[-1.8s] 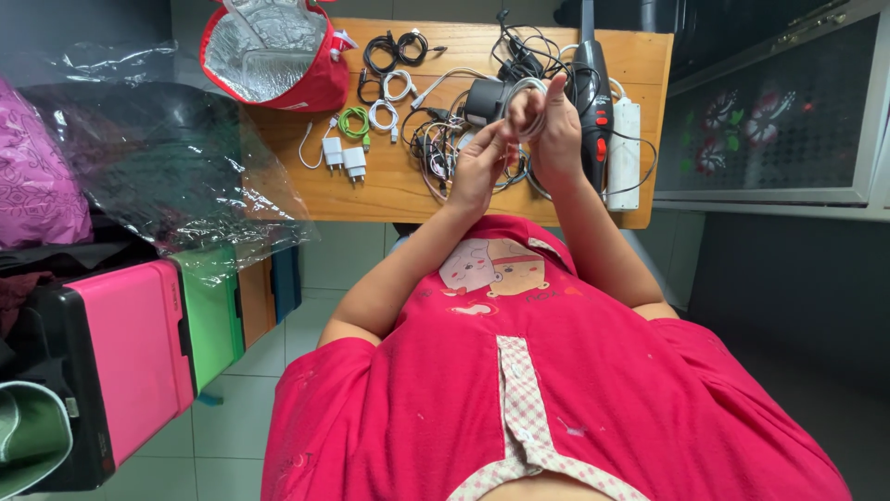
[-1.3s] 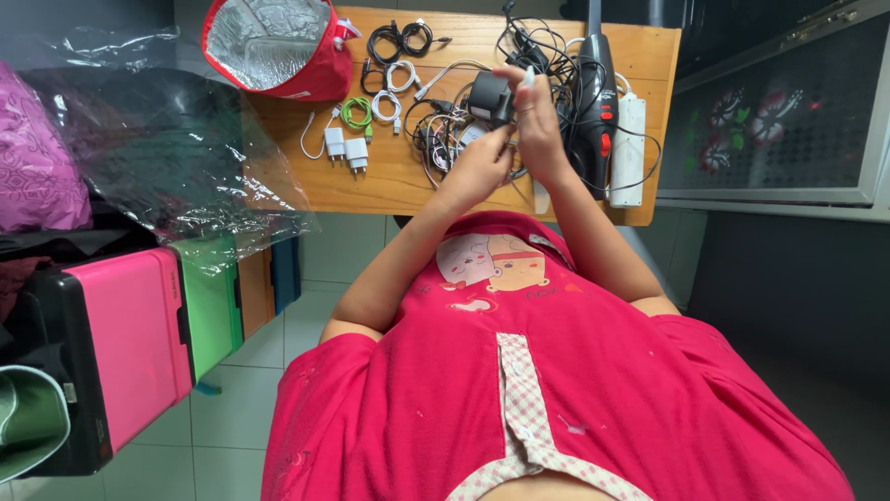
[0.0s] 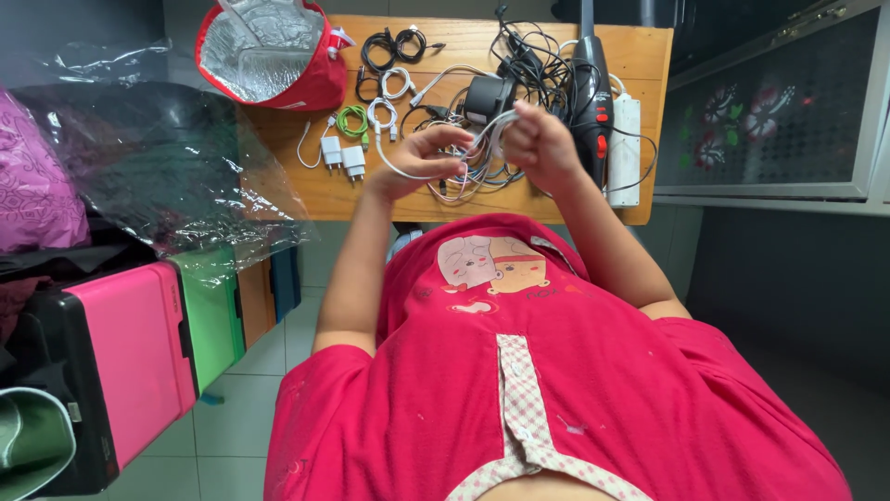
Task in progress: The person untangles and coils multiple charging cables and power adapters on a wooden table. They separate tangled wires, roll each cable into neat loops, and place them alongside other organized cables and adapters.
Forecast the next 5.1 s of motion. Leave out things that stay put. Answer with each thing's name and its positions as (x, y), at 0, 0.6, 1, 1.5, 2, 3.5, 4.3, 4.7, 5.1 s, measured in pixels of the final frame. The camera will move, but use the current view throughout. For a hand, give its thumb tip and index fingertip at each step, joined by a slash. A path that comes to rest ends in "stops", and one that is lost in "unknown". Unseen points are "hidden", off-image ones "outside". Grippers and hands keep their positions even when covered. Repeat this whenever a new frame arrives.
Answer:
white charging cable: (489, 136) (519, 110) (512, 96) (472, 92) (470, 93) (474, 110) (473, 112) (470, 113) (481, 118)
left hand: (453, 160)/(464, 143) (510, 116)/(514, 81) (502, 110)/(511, 97) (444, 93)/(454, 84) (447, 98)/(447, 84) (460, 105)/(458, 95) (458, 106)/(459, 99) (457, 103)/(458, 96) (472, 110)/(474, 104)
right hand: (524, 104)/(540, 134) (540, 86)/(551, 122) (541, 69)/(542, 108) (546, 65)/(549, 44) (539, 68)/(517, 59) (493, 107)/(487, 99) (494, 107)/(481, 87) (488, 128)/(483, 94) (475, 130)/(487, 104)

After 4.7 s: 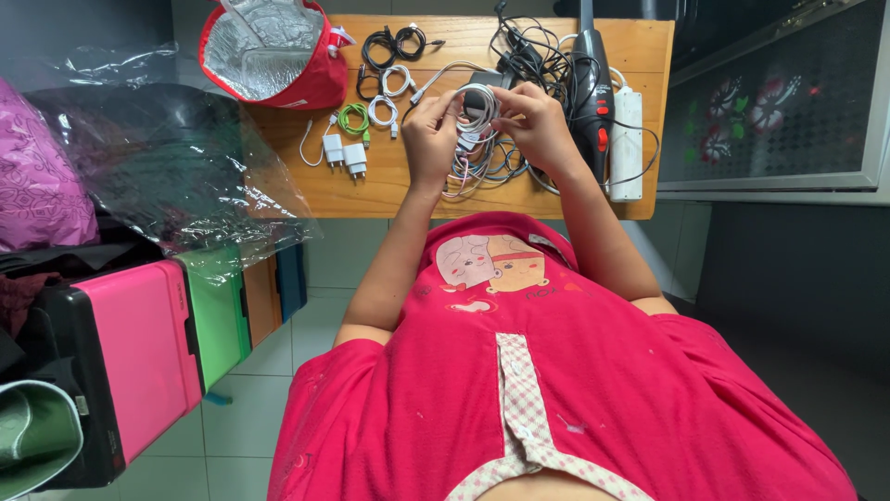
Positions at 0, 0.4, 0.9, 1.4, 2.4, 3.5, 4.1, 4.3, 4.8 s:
white charging cable: (474, 107) (485, 112) (475, 111) (481, 114) (482, 125) (491, 112) (483, 111) stops
left hand: (460, 97)/(462, 90) (476, 104)/(478, 97) (465, 101)/(466, 93) (469, 102)/(468, 99) (466, 118)/(479, 116) (464, 115)/(485, 122) (453, 107)/(473, 106) (453, 107)/(476, 106) (450, 108)/(467, 109)
right hand: (492, 122)/(488, 88) (480, 124)/(491, 98) (488, 129)/(496, 74) (491, 123)/(490, 111) (485, 126)/(490, 117) (506, 100)/(505, 96) (525, 79)/(529, 80) (536, 74)/(540, 74) (548, 72)/(551, 70)

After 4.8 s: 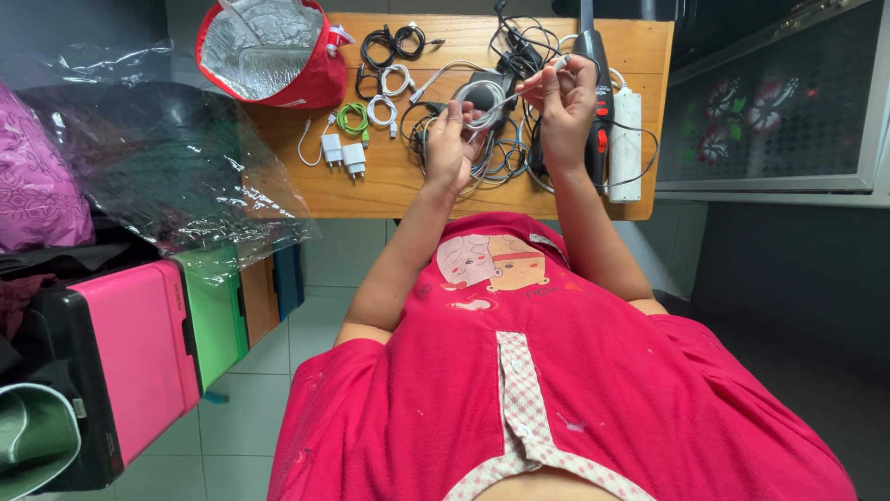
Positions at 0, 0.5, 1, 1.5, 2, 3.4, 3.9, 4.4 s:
white charging cable: (481, 106) (488, 114) (494, 127) (489, 137) (492, 143) (412, 132) (381, 144) (380, 134)
left hand: (450, 104)/(467, 106) (456, 105)/(474, 108) (471, 112)/(483, 115) (478, 117)/(481, 120) (485, 130)/(493, 138) (412, 150)/(398, 127) (377, 166)/(372, 136) (381, 156)/(366, 121)
right hand: (549, 68)/(552, 67) (531, 89)/(531, 79) (510, 116)/(505, 91) (497, 129)/(493, 114) (485, 121)/(491, 112) (434, 136)/(431, 130) (397, 149)/(390, 139) (400, 151)/(393, 125)

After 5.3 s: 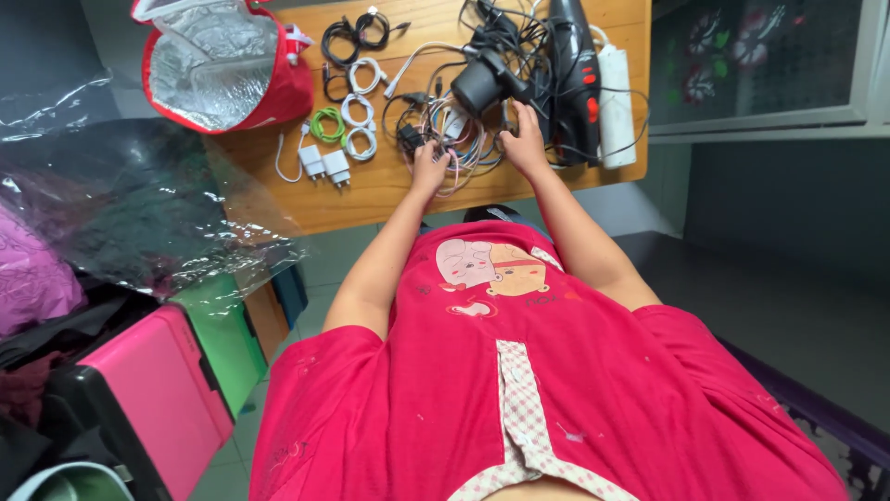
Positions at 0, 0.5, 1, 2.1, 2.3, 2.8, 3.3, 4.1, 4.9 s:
beige flat cable: (466, 146) (475, 144) (488, 90) (722, 52) (706, 81) (517, 130) (535, 166) (476, 132) (498, 124)
left hand: (452, 140)/(441, 127) (440, 136)/(441, 140) (476, 125)/(487, 130) (493, 95)/(495, 112) (468, 54)/(481, 66) (460, 137)/(450, 115) (522, 157)/(526, 157) (467, 127)/(467, 121) (478, 104)/(491, 96)
right hand: (500, 126)/(512, 91) (509, 133)/(503, 112) (539, 114)/(528, 123) outside outside/(823, 112) (635, 89)/(584, 100) (570, 90)/(546, 104) (498, 119)/(488, 160) (534, 90)/(521, 117)

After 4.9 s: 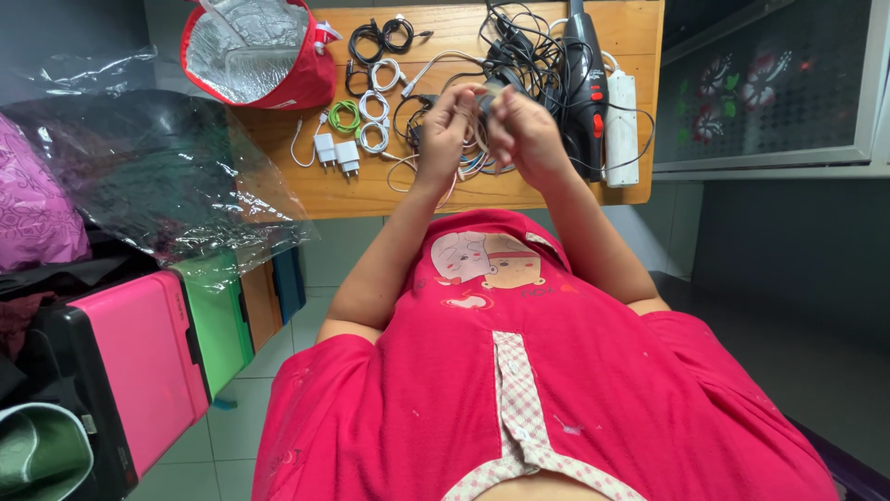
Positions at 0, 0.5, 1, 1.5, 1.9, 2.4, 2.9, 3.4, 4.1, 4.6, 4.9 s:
beige flat cable: (484, 118) (503, 118) (474, 110) (484, 108) (505, 101) (513, 115) (517, 92) (485, 111) (534, 75) (535, 73) (502, 96)
left hand: (467, 99)/(479, 93) (495, 132)/(495, 125) (465, 115)/(463, 109) (468, 97)/(482, 104) (481, 114)/(498, 119) (490, 126)/(512, 122) (468, 137)/(470, 129) (472, 107)/(475, 102) (499, 116)/(512, 116) (490, 126)/(493, 113) (454, 99)/(477, 94)
right hand: (517, 86)/(504, 112) (530, 74)/(522, 74) (472, 121)/(473, 122) (503, 104)/(496, 134) (529, 83)/(520, 118) (532, 84)/(508, 96) (475, 129)/(501, 107) (496, 117)/(497, 141) (579, 51)/(549, 78) (496, 95)/(516, 87) (478, 122)/(492, 101)

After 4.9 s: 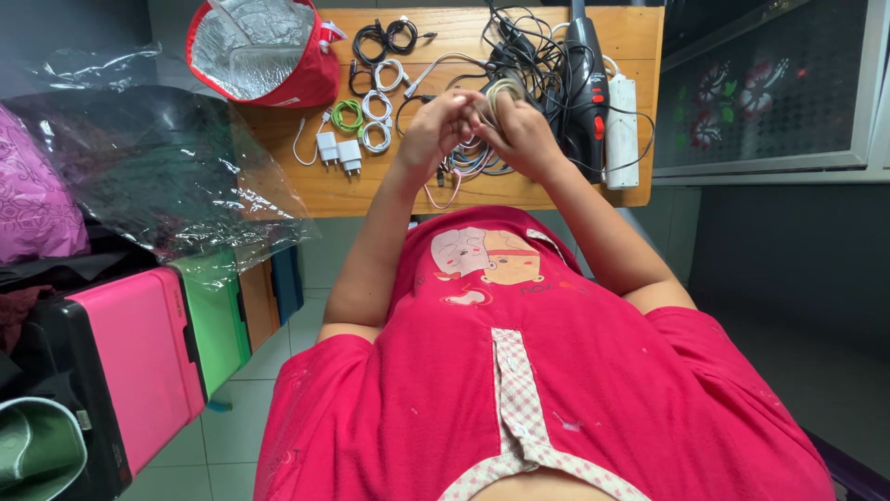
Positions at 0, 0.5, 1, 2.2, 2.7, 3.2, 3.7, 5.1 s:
beige flat cable: (502, 99) (497, 102) (503, 99) (485, 119) (491, 105) (479, 119) (487, 116) (484, 128)
left hand: (454, 101)/(477, 96) (470, 118)/(489, 92) (483, 115)/(483, 95) (487, 122)/(497, 108) (492, 131)/(504, 111) (443, 106)/(431, 105) (465, 109)/(479, 109) (473, 124)/(482, 130)
right hand: (478, 124)/(492, 104) (517, 105)/(497, 119) (528, 81)/(517, 61) (505, 81)/(490, 103) (509, 68)/(503, 91) (485, 97)/(487, 107) (505, 84)/(497, 103) (493, 87)/(490, 99)

